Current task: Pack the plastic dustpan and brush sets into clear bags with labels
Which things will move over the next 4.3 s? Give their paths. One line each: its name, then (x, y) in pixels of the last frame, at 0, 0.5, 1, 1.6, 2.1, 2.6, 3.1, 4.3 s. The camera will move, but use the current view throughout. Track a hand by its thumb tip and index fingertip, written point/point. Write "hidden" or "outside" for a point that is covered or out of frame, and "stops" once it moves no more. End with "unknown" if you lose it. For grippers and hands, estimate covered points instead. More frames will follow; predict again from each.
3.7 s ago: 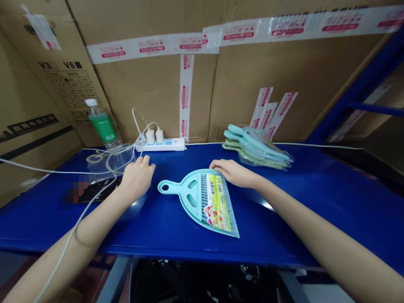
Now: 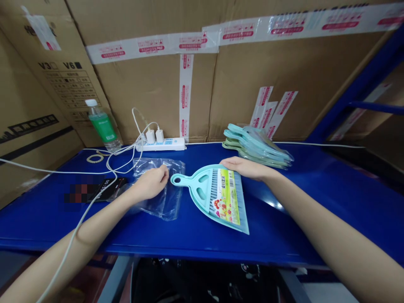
light blue dustpan and brush set with label: (215, 194) (212, 197) (204, 202) (205, 196) (202, 199) (198, 198) (197, 198) (179, 192)
clear plastic bag: (156, 189) (158, 188) (167, 192) (164, 190) (175, 194) (178, 198) (177, 198) (174, 195)
left hand: (164, 177)/(166, 181) (167, 175)/(170, 171) (177, 176)/(177, 171) (142, 170)/(148, 170) (152, 174)/(160, 176) (156, 176)/(156, 183) (160, 176)/(157, 184) (146, 169)/(149, 177)
right hand: (217, 166)/(223, 174) (214, 167)/(221, 175) (208, 170)/(214, 179) (209, 169)/(219, 175) (208, 167)/(215, 174) (205, 169)/(212, 172) (204, 169)/(212, 172) (211, 174)/(207, 175)

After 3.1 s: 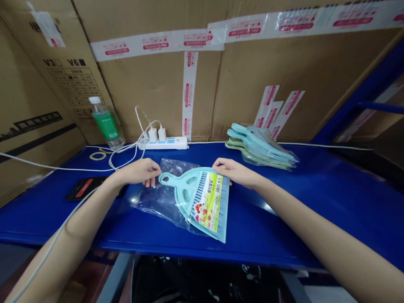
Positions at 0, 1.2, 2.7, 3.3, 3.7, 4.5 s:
light blue dustpan and brush set with label: (199, 198) (181, 191) (175, 186) stops
left hand: (162, 174)/(159, 182) (148, 168)/(151, 175) (142, 163)/(145, 166) (143, 160)/(142, 161) (155, 164)/(154, 166) (153, 166)/(151, 168)
right hand: (206, 169)/(214, 172) (213, 173)/(209, 175) (199, 187)/(190, 177) (199, 188)/(189, 178) (200, 186)/(189, 180) (205, 173)/(201, 172)

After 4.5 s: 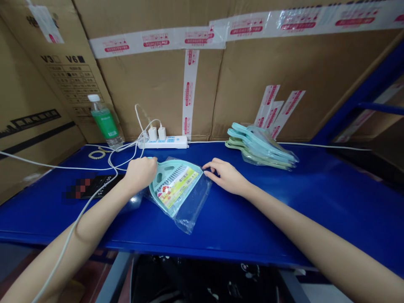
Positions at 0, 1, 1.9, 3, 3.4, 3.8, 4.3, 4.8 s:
light blue dustpan and brush set with label: (174, 183) (177, 187) (187, 181) (188, 180) (193, 181) (198, 181) stops
clear plastic bag: (177, 193) (181, 200) (188, 190) (189, 188) (193, 189) (199, 188) stops
left hand: (153, 166)/(151, 167) (170, 172)/(178, 166) (182, 200)/(200, 198) (183, 199)/(199, 199) (181, 200)/(191, 201) (178, 199)/(180, 203) (180, 197)/(178, 203) (180, 195)/(179, 198)
right hand: (205, 172)/(201, 171) (209, 200)/(214, 185) (220, 206)/(224, 195) (210, 195)/(216, 185) (216, 200)/(219, 187) (224, 202)/(225, 188) (224, 201)/(226, 191) (218, 199)/(223, 196)

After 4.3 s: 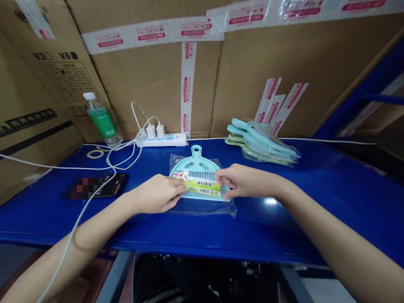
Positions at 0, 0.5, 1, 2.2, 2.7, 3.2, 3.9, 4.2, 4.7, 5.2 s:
left hand: (179, 195)/(177, 201) (179, 193)/(177, 196) (190, 200)/(198, 194) (183, 193)/(189, 195) (182, 197)/(186, 200) (182, 198)/(186, 201) (174, 197)/(173, 205) (167, 193)/(174, 200) (170, 200)/(180, 202) (185, 195)/(181, 201)
right hand: (224, 199)/(225, 189) (217, 197)/(222, 194) (220, 191)/(223, 193) (223, 197)/(221, 202) (213, 198)/(216, 202) (211, 200)/(207, 200) (210, 202)/(196, 199) (211, 203)/(197, 199) (221, 201)/(204, 197) (219, 202)/(202, 197)

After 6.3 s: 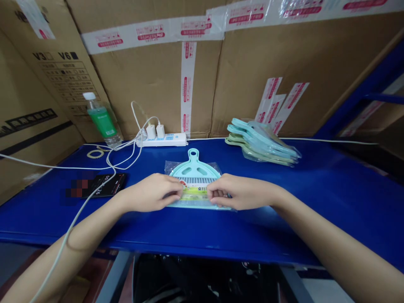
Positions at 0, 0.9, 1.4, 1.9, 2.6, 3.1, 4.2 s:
left hand: (180, 196)/(176, 204) (180, 193)/(178, 199) (175, 192)/(178, 198) (173, 191)/(184, 189) (172, 191)/(197, 191) (171, 191)/(195, 189) (176, 191)/(194, 190)
right hand: (213, 204)/(217, 209) (204, 193)/(199, 188) (204, 193)/(198, 184) (207, 190)/(203, 179) (216, 183)/(202, 182) (215, 185)/(203, 181) (220, 186)/(205, 182)

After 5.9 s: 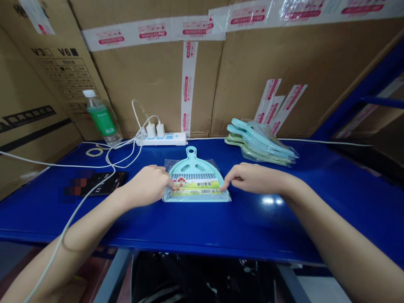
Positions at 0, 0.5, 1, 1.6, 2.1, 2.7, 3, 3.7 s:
left hand: (160, 184)/(175, 191) (154, 182)/(168, 190) (158, 181)/(168, 189) (166, 183)/(168, 190) (179, 185)/(172, 190) (182, 194)/(196, 189) (178, 192)/(199, 188) (181, 193)/(199, 190)
right hand: (236, 181)/(220, 193) (223, 179)/(224, 194) (226, 183)/(227, 197) (227, 184)/(230, 196) (216, 181)/(213, 190) (209, 187)/(198, 194) (210, 184)/(204, 193) (210, 186)/(203, 194)

